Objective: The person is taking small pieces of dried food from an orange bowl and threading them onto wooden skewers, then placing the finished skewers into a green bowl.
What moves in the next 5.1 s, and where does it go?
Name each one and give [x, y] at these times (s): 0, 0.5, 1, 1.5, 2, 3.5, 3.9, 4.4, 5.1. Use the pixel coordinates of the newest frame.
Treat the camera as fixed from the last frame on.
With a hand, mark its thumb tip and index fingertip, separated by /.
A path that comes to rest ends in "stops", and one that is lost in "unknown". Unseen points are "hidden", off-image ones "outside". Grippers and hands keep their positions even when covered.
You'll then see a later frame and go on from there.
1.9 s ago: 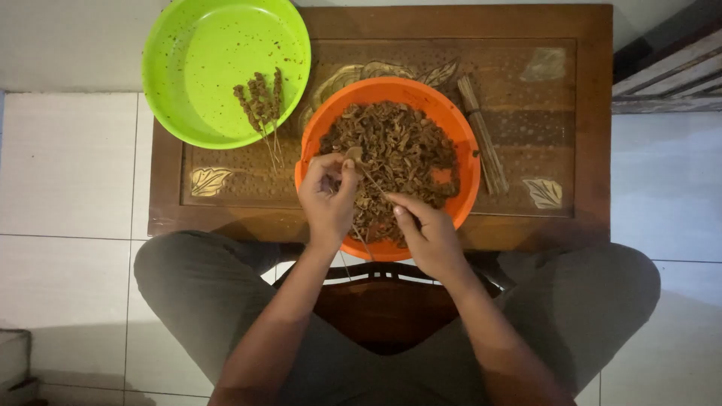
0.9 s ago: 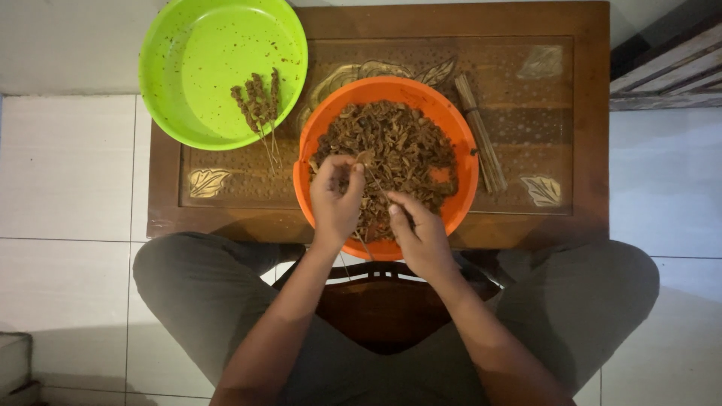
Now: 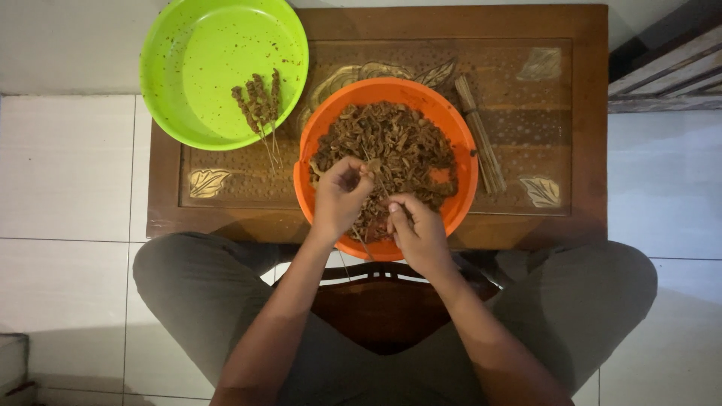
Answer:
thin wooden skewer: [378, 183] [383, 175] [375, 175] [430, 153] [477, 125] [439, 138] [404, 153] [406, 149] [401, 159]
brown dried food piece: [373, 167] [386, 185] [376, 173] [432, 153] [477, 130] [444, 143] [410, 162] [411, 159] [406, 167]
left hand: [368, 176]/[372, 176] [387, 189]/[385, 187] [373, 181]/[374, 178] [366, 186]/[377, 175] [385, 201]/[380, 196] [366, 160]/[366, 146] [348, 159]/[354, 160] [364, 180]/[363, 176] [346, 152]/[347, 150]
right hand: [395, 205]/[384, 204] [403, 202]/[390, 203] [398, 202]/[385, 204] [441, 176]/[426, 177] [478, 158]/[461, 158] [454, 164]/[436, 168] [423, 182]/[409, 184] [427, 179]/[411, 182] [421, 183]/[406, 188]

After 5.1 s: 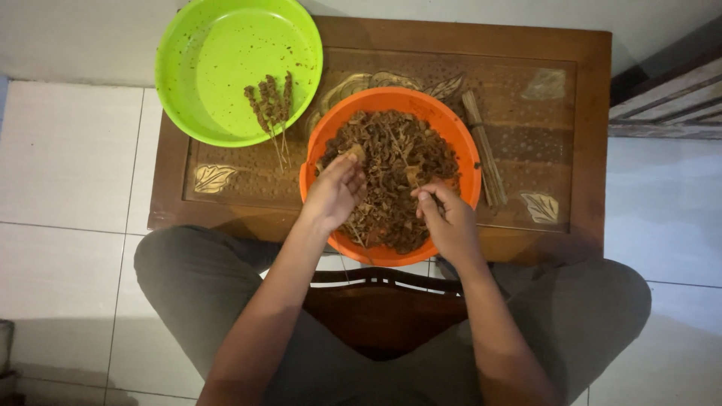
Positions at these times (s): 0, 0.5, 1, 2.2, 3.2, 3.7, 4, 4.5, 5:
thin wooden skewer: [408, 167] [375, 179] [377, 181] [378, 182] [376, 184] [379, 186] [377, 184] stops
brown dried food piece: [413, 175] [387, 193] stops
brown dried food strip: [355, 153] [342, 143] [349, 146] [347, 146] [346, 153] [352, 155] [348, 150] [354, 157] [350, 162]
left hand: [354, 157]/[354, 155] [337, 144]/[337, 155] [342, 152]/[341, 159] [346, 157]/[347, 156] [341, 152]/[340, 145] [344, 157]/[344, 153] [345, 155]/[342, 151] [349, 164]/[346, 161] [343, 150]/[342, 142]
right hand: [427, 191]/[411, 195] [406, 206]/[397, 216] stops

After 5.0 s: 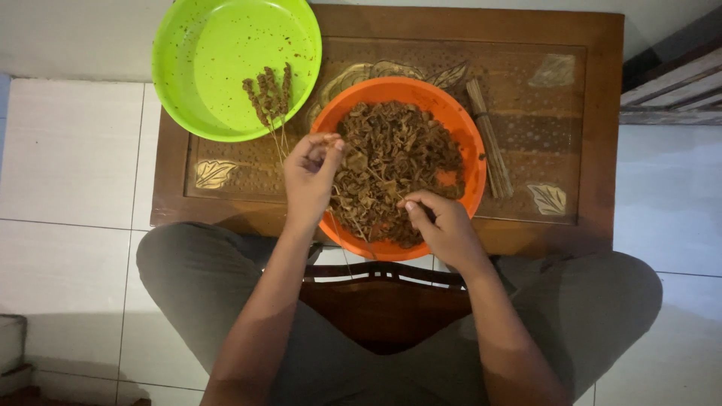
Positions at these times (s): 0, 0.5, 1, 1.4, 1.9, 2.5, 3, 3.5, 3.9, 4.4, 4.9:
thin wooden skewer: [375, 176] [387, 178] [387, 183] [388, 179] [390, 183] [389, 181] [390, 176] [393, 179] [392, 173] [378, 179] [383, 179]
brown dried food piece: [388, 188] [403, 189] [403, 193] [404, 189] [407, 192] [404, 191] [407, 185] [408, 187] [407, 183] [383, 190] [387, 188]
brown dried food strip: [351, 156] [362, 160] [364, 166] [364, 164] [364, 168] [366, 166] [365, 162] [370, 166] [370, 155] [360, 148] [366, 147]
left hand: [343, 143]/[342, 135] [347, 148]/[347, 140] [350, 157]/[356, 155] [347, 153]/[352, 149] [348, 160]/[351, 158] [352, 164]/[357, 163] [352, 159]/[353, 154] [354, 159]/[356, 154] [353, 155]/[351, 151] [359, 153]/[361, 152] [376, 169]/[372, 167]
right hand: [409, 204]/[399, 209] [423, 201]/[412, 204] [422, 203]/[408, 212] [424, 200]/[413, 205] [425, 202]/[412, 208] [424, 202]/[411, 206] [428, 197]/[416, 192] [427, 197]/[415, 191] [424, 193]/[414, 191] [398, 202]/[385, 205] [399, 201]/[386, 202]

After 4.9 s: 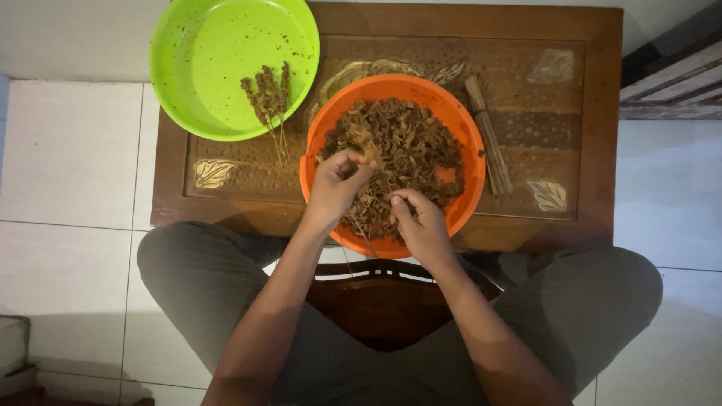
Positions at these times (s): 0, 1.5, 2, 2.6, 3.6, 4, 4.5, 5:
brown dried food strip: [364, 144] [359, 161] [363, 152] [360, 152] [380, 164] [384, 168] [371, 159] [380, 159]
left hand: [375, 166]/[371, 164] [358, 164]/[356, 166] [364, 154]/[364, 153] [358, 158]/[364, 161] [383, 175]/[384, 173] [390, 182]/[391, 178] [365, 160]/[369, 161] [367, 161]/[374, 150]

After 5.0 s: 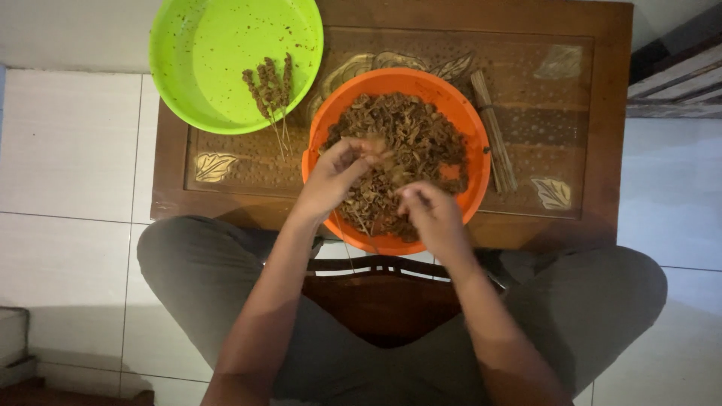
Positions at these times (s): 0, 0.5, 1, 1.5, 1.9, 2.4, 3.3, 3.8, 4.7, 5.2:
thin wooden skewer: [393, 168] [467, 123] [465, 119] [488, 107] [505, 103] [497, 104] [481, 105] [463, 114] [399, 157] [396, 159]
brown dried food piece: hidden [468, 141] [466, 137] [489, 124] [504, 123] [499, 125] [484, 125] [466, 132] [413, 171] [408, 173]
brown dried food strip: [385, 156] [465, 105] [463, 103] [488, 89] [505, 85] [495, 85] [479, 89] [460, 100] [395, 149] [393, 154]
left hand: [371, 157]/[378, 146] [382, 203]/[383, 198] [406, 225]/[405, 220] [383, 189]/[385, 168] [386, 181]/[393, 172] [400, 155]/[403, 146] [356, 111]/[355, 112] [358, 141]/[365, 133] [354, 148]/[367, 138] [360, 150]/[366, 148]
right hand: [409, 192]/[397, 195] [470, 164]/[456, 164] [472, 163]/[455, 163] [488, 148]/[474, 147] [505, 147]/[489, 145] [498, 149]/[484, 149] [486, 150]/[470, 150] [473, 156]/[456, 158] [425, 183]/[412, 191] [421, 186]/[410, 193]

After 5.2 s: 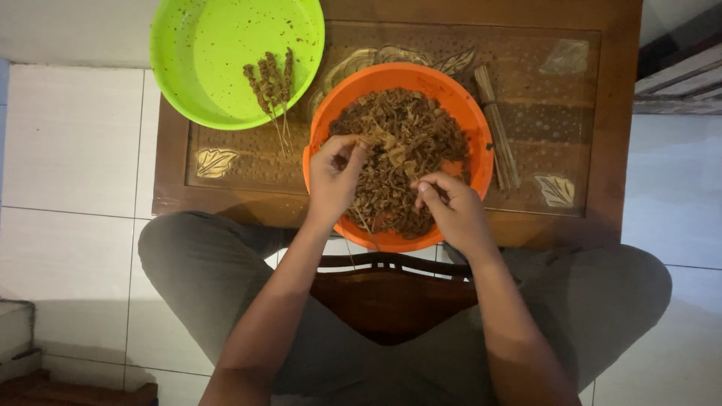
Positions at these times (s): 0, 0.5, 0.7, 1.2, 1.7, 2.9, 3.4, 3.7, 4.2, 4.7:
brown dried food strip: [394, 150] [388, 159] [386, 164] [388, 160] [396, 155] [391, 164] [393, 163] stops
left hand: [361, 146]/[367, 144] [346, 147]/[357, 146] [348, 144]/[354, 141] [369, 148]/[370, 146] [354, 141]/[359, 134] [360, 144]/[363, 135] [351, 146]/[353, 137] [351, 146]/[355, 137] [354, 149]/[354, 142] [358, 150]/[363, 143]
right hand: [423, 182]/[411, 190] [422, 187]/[412, 197] [423, 193]/[414, 203] [421, 190]/[412, 197] [432, 186]/[423, 195] [429, 189]/[419, 199] [430, 191]/[419, 201] [436, 188]/[427, 199] stops

